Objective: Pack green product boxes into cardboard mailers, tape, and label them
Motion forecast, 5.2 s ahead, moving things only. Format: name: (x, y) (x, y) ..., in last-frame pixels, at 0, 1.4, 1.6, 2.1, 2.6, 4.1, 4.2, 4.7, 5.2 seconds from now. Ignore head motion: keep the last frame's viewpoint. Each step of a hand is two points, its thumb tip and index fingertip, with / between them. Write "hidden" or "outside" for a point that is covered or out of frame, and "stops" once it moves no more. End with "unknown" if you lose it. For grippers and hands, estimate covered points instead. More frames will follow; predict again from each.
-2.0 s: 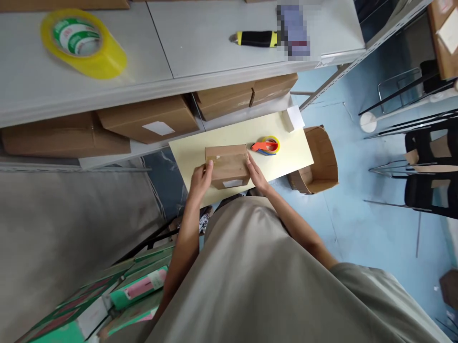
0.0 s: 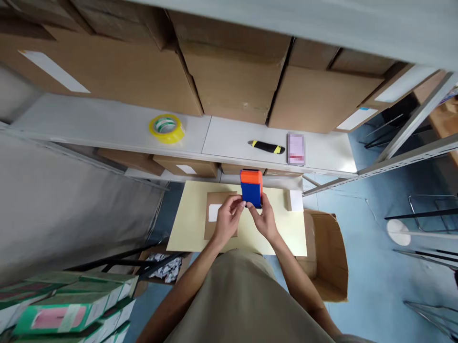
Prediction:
orange and blue tape dispenser: (251, 188) (232, 144) stops
white shipping label: hidden hidden hidden hidden hidden (311, 183) (325, 189) (281, 206) (232, 219)
left hand: (245, 202)/(243, 199) (259, 215)/(258, 210) (275, 213)/(273, 210) (286, 213)/(282, 210) (291, 204)/(288, 200) (296, 205)/(291, 193) (295, 204)/(291, 193) (277, 211)/(271, 215) (222, 226)/(223, 225)
right hand: (248, 203)/(251, 198) (292, 209)/(297, 205) (293, 205)/(303, 203) (300, 205)/(299, 206) (309, 199)/(305, 202) (330, 186)/(321, 187) (333, 192)/(324, 190) (283, 219)/(278, 216) (228, 232)/(227, 228)

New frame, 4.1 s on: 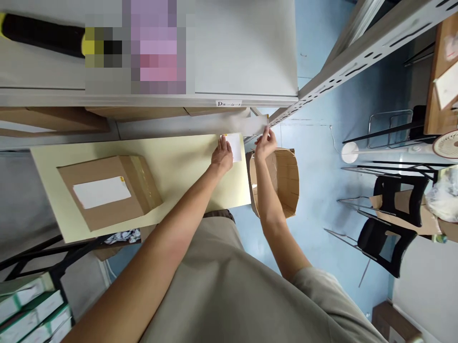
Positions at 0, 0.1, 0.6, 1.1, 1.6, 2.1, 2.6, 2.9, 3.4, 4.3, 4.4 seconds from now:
white shipping label: (248, 125) (264, 132) (188, 173) (60, 231) outside outside outside outside outside outside outside
left hand: (231, 158)/(226, 142) (230, 157)/(227, 142) (173, 186)/(182, 185) (21, 257)/(68, 232) outside outside outside outside outside outside outside
right hand: (271, 126)/(263, 128) (273, 136)/(265, 133) (188, 195)/(189, 187) (39, 263)/(62, 244) outside outside outside outside outside outside outside

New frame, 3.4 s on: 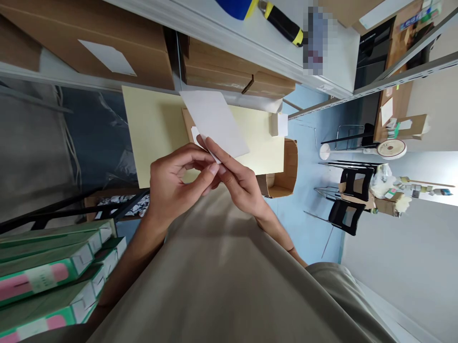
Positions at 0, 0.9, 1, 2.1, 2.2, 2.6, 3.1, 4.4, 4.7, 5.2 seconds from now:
white shipping label: (215, 124) (228, 124) (229, 124) (188, 142) (195, 142) (176, 139) (169, 136) (230, 148) (235, 147) (151, 168)
left hand: (218, 164)/(218, 165) (217, 168)/(218, 171) (217, 167)/(218, 171) (212, 167)/(211, 170) (210, 167)/(208, 169) (203, 164)/(201, 167) (195, 161)/(196, 164) (223, 170)/(223, 162) (213, 164)/(214, 162) (138, 178)/(134, 183)
right hand: (212, 169)/(198, 137) (218, 173)/(207, 137) (219, 173)/(207, 137) (212, 164)/(211, 166) (207, 165)/(210, 165) (201, 161)/(203, 165) (196, 156)/(200, 163) (224, 165)/(219, 167) (216, 172)/(212, 176) (233, 134)/(237, 140)

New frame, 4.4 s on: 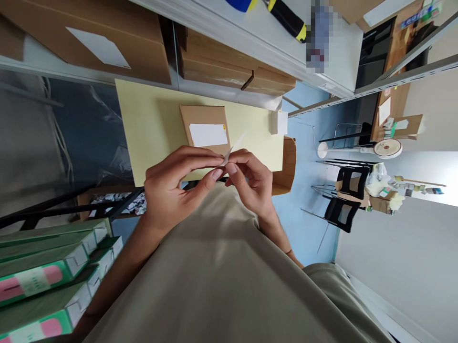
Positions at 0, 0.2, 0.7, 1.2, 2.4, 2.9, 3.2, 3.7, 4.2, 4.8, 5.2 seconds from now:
white shipping label: (232, 150) (237, 148) (147, 166) hidden (148, 176) (160, 170) (175, 162) (214, 155) (213, 148) (207, 136) (207, 136)
label backing paper: hidden hidden (225, 132) (114, 146) (148, 159) hidden hidden hidden hidden hidden hidden
left hand: (225, 173)/(226, 164) (215, 165)/(216, 163) (134, 176)/(130, 182) unknown
right hand: (226, 167)/(220, 169) (217, 174)/(213, 178) (233, 132)/(237, 139) (111, 138)/(139, 145) (145, 152)/(160, 157) unknown

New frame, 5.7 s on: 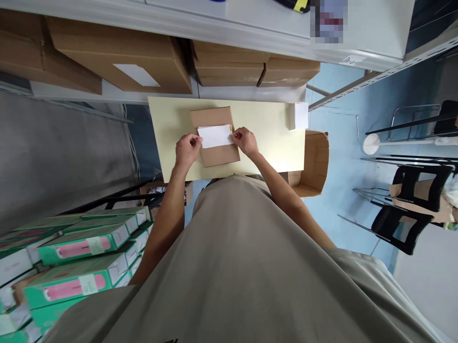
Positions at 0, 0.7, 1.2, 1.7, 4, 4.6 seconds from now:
small brown cardboard mailer: (216, 136) (214, 136) (215, 135) (215, 135) (337, 162) (315, 149)
white shipping label: (216, 136) (213, 136) (217, 134) (216, 134) (350, 158) hidden
left hand: (200, 139)/(200, 141) (200, 138)/(200, 141) (200, 139)/(201, 141) (200, 135)/(199, 143) (341, 178)/(341, 163) (319, 161)/(317, 151)
right hand: (231, 135)/(232, 138) (218, 140)/(223, 124) (200, 148)/(201, 130) (199, 158)/(203, 138) (343, 184)/(333, 181) (316, 164)/(310, 163)

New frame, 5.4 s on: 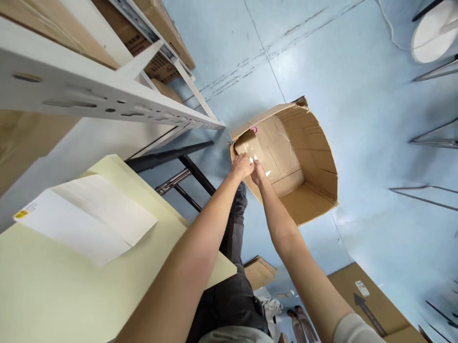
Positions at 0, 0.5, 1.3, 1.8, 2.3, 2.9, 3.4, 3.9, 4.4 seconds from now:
small brown cardboard mailer: (250, 152) (268, 169) hidden hidden hidden hidden hidden hidden hidden
left hand: (251, 163)/(248, 154) (256, 215)/(259, 208) outside outside outside outside outside outside unknown
right hand: (253, 157)/(249, 157) (262, 187)/(261, 187) outside unknown

